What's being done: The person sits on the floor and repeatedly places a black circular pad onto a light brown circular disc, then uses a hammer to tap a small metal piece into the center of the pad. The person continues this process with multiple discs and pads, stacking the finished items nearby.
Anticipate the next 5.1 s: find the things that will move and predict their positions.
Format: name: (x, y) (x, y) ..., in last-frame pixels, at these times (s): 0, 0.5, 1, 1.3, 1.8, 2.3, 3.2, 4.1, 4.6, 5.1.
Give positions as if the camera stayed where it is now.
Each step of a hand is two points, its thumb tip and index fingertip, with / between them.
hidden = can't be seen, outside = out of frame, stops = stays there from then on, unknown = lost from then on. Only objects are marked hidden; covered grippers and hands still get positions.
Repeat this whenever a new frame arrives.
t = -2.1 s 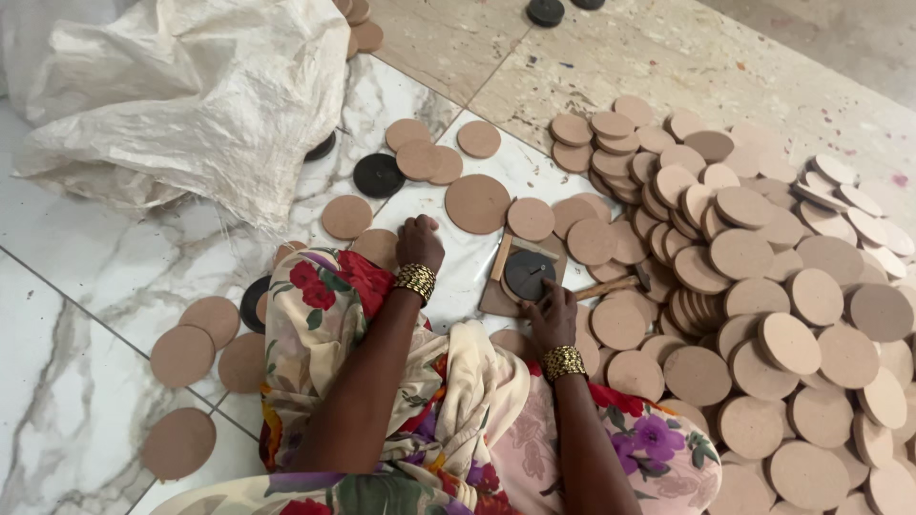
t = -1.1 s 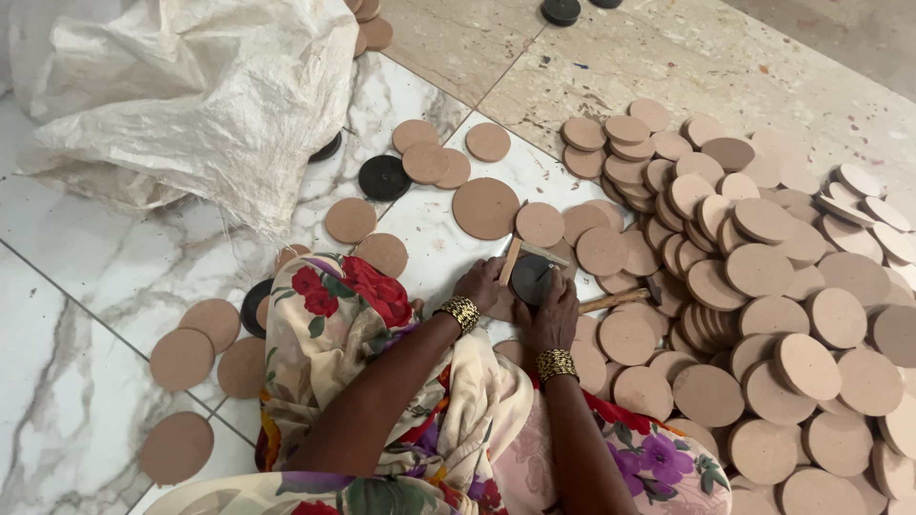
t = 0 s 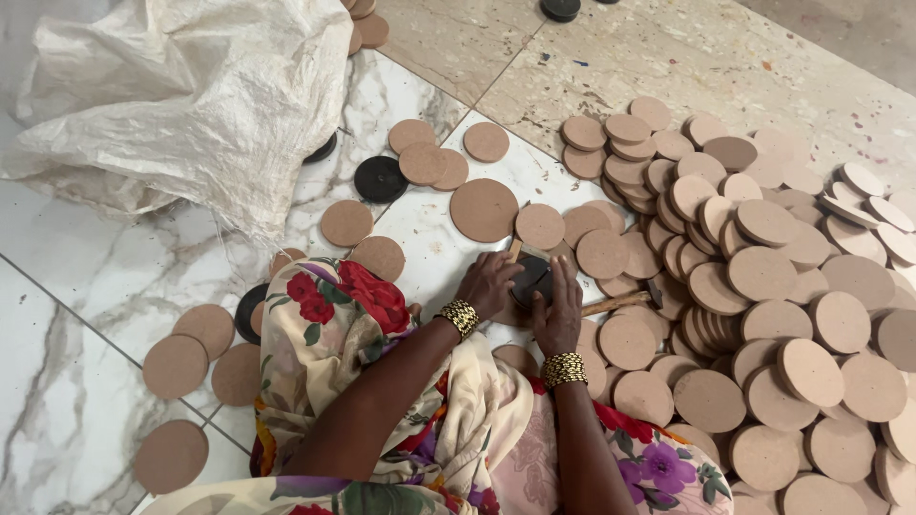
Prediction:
wooden-handled hammer: (620, 300) (620, 300) (620, 300) (620, 300) (620, 300) (622, 300) (610, 291) (588, 295) (633, 302) (621, 304)
left hand: (510, 284)/(519, 268) (507, 282)/(516, 266) (504, 273)/(508, 246) (504, 277)/(509, 252) (545, 279)/(547, 262) (548, 277)/(544, 271) (555, 279)/(551, 273) (555, 280)/(549, 274) (545, 280)/(540, 256) (542, 307)/(525, 253)
right hand: (539, 294)/(554, 260) (548, 302)/(551, 269) (534, 314)/(572, 277) (534, 314)/(563, 279) (574, 304)/(615, 294) (597, 306)/(594, 307) (599, 328)/(623, 305) (583, 326)/(598, 299) (602, 318)/(639, 299) (556, 314)/(569, 288)

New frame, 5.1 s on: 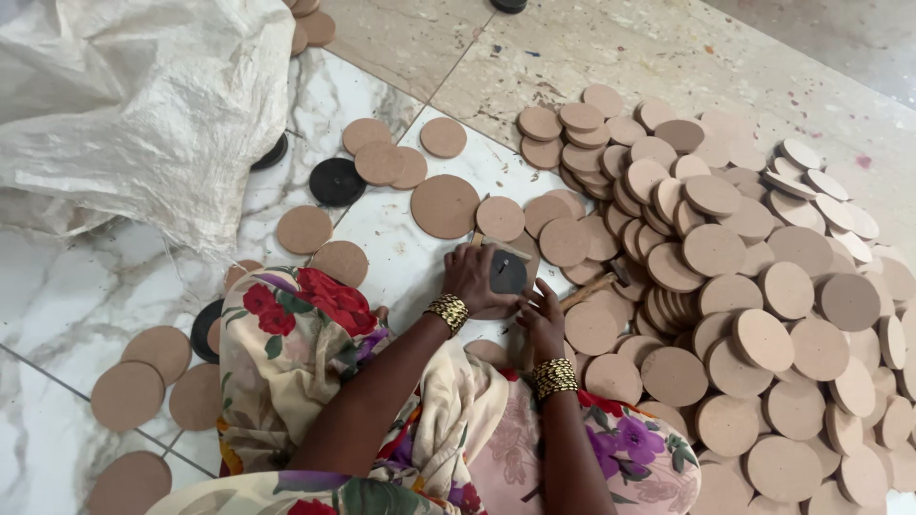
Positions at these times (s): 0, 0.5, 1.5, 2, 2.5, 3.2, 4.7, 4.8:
black circular pad: (507, 273) (509, 281) (503, 270) (510, 298) (520, 309) (546, 301) (501, 298) (501, 302)
wooden corner jig: (501, 273) (501, 273) (501, 273) (501, 273) (501, 273) (501, 273) (487, 291) (488, 292)
light brown disc: hidden (521, 295) (667, 269) (763, 264) stops
light brown disc: (339, 263) (339, 263) (339, 263) (339, 263) (339, 263) (373, 265) hidden hidden
left hand: (511, 301)/(491, 248) (505, 290)/(495, 257) (502, 283)/(500, 268) (516, 326)/(512, 267) (523, 349)/(531, 277) (400, 281)/(372, 228) (479, 294)/(475, 264) (480, 294)/(474, 263)
right hand: (525, 307)/(537, 279) (528, 298)/(522, 281) (654, 306)/(647, 293) (524, 312)/(526, 286) (520, 315)/(526, 305) (553, 303)/(559, 301) (504, 302)/(513, 294) (504, 310)/(513, 298)

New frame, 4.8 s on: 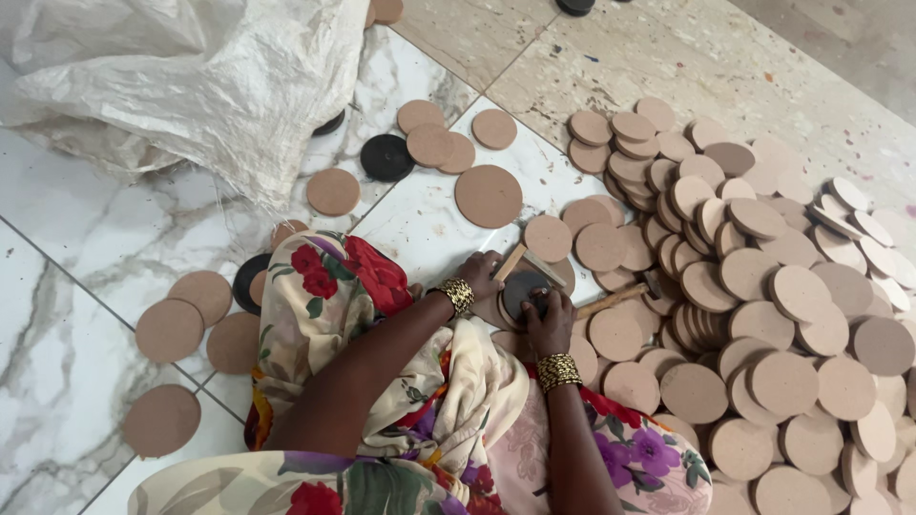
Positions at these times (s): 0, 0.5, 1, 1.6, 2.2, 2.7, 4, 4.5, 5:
wooden-handled hammer: (613, 299) (613, 299) (613, 299) (613, 299) (613, 299) (613, 299) (585, 294) (575, 295) (587, 293)
left hand: (506, 285)/(503, 255) (504, 283)/(508, 254) (505, 283)/(508, 257) (531, 283)/(536, 273) (541, 287)/(533, 279) stops
right hand: (527, 305)/(538, 294) (515, 316)/(548, 286) (516, 317)/(538, 289) (519, 313)/(535, 284) (532, 319)/(557, 281) (539, 308)/(554, 284) (580, 323)/(591, 306) (573, 330)/(592, 306) (578, 325)/(598, 298)

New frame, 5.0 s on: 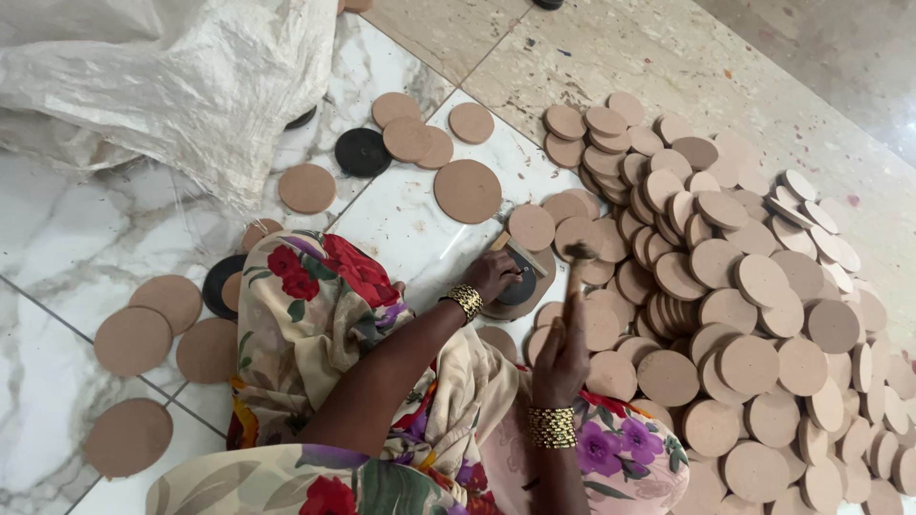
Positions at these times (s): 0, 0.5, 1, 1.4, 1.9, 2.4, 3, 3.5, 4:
black circular pad: (515, 283) (515, 283) (515, 284) (509, 277) (539, 260) (590, 276) (563, 278) (560, 278) (556, 281)
wooden-handled hammer: (574, 289) (575, 291) (543, 291) (592, 283) (602, 281) stops
small metal nail: (521, 273) (520, 273) (518, 273) (516, 273) (552, 269) (560, 271) (568, 274) hidden hidden
light brown disc: hidden hidden hidden hidden (506, 278) (506, 283) (524, 275) (788, 278) (788, 278)
left hand: (523, 279)/(517, 273) (523, 278)/(515, 272) (522, 276)/(516, 272) (496, 250)/(502, 244) (510, 246)/(507, 250) (506, 306)/(510, 251) (516, 308)/(521, 238) (517, 275)/(508, 228) (338, 207)/(294, 167)
right hand: (560, 318)/(580, 291) (555, 324)/(574, 299) (540, 324)/(553, 301) (548, 294)/(582, 275) (535, 280)/(543, 270) (579, 286)/(589, 289) (531, 286)/(527, 294) (570, 285)/(602, 271) (535, 296)/(572, 270)

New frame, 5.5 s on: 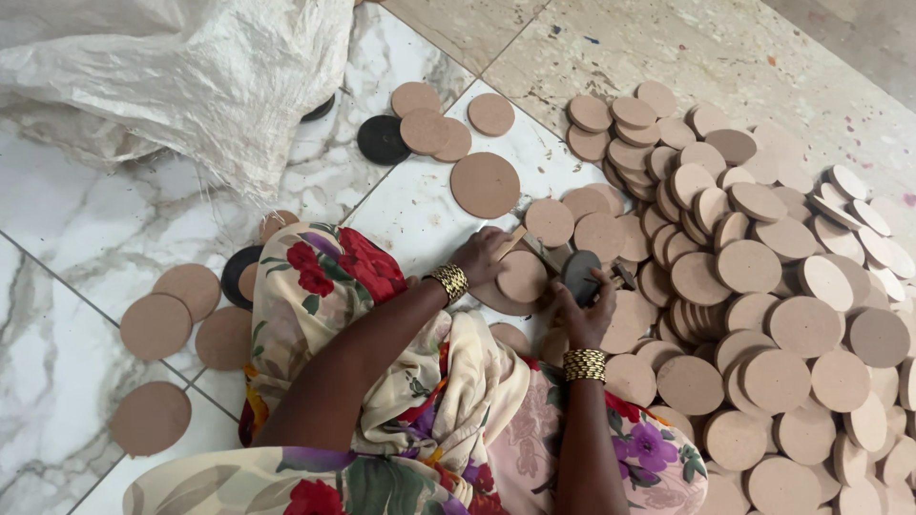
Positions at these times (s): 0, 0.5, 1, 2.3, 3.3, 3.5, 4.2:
black circular pad: (581, 278) (590, 280) (568, 275) (575, 277) (597, 270) (591, 274) (548, 272)
light brown disc: (521, 276) (520, 277) (520, 277) (525, 280) (524, 238) (534, 278) (520, 280)
left hand: (512, 271)/(515, 234) (525, 253)/(531, 238) (524, 226)/(520, 221) (534, 266)/(542, 240) (527, 247)/(519, 217) (533, 307)/(547, 252) (517, 247)/(515, 241)
right hand: (559, 287)/(593, 272) (566, 282)/(601, 272) (547, 284)/(580, 268) (552, 285)/(583, 271) (584, 282)/(603, 275) (575, 282)/(600, 272) (524, 290)/(555, 268)

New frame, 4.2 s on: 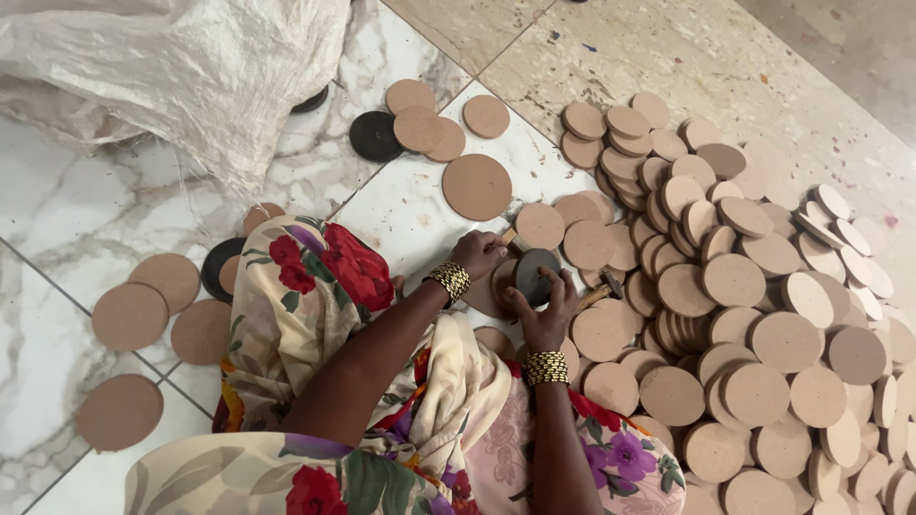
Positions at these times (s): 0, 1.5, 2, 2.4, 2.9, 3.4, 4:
black circular pad: (537, 276) (526, 279) (521, 280) (514, 286) (515, 277) (519, 272) (523, 264)
small metal nail: hidden hidden (531, 282) (525, 285) (529, 274) (532, 262) (532, 262)
left hand: (507, 250)/(505, 244) (524, 261)/(509, 257) (517, 269)/(501, 259) (506, 264)/(501, 261) (490, 259)/(497, 243) (490, 256)/(494, 243) (507, 268)/(520, 250)
right hand: (512, 294)/(544, 272) (534, 287)/(552, 272) (536, 294)/(548, 274) (501, 308)/(535, 280) (500, 303)/(535, 276) (504, 301)/(531, 273) (521, 288)/(533, 267)

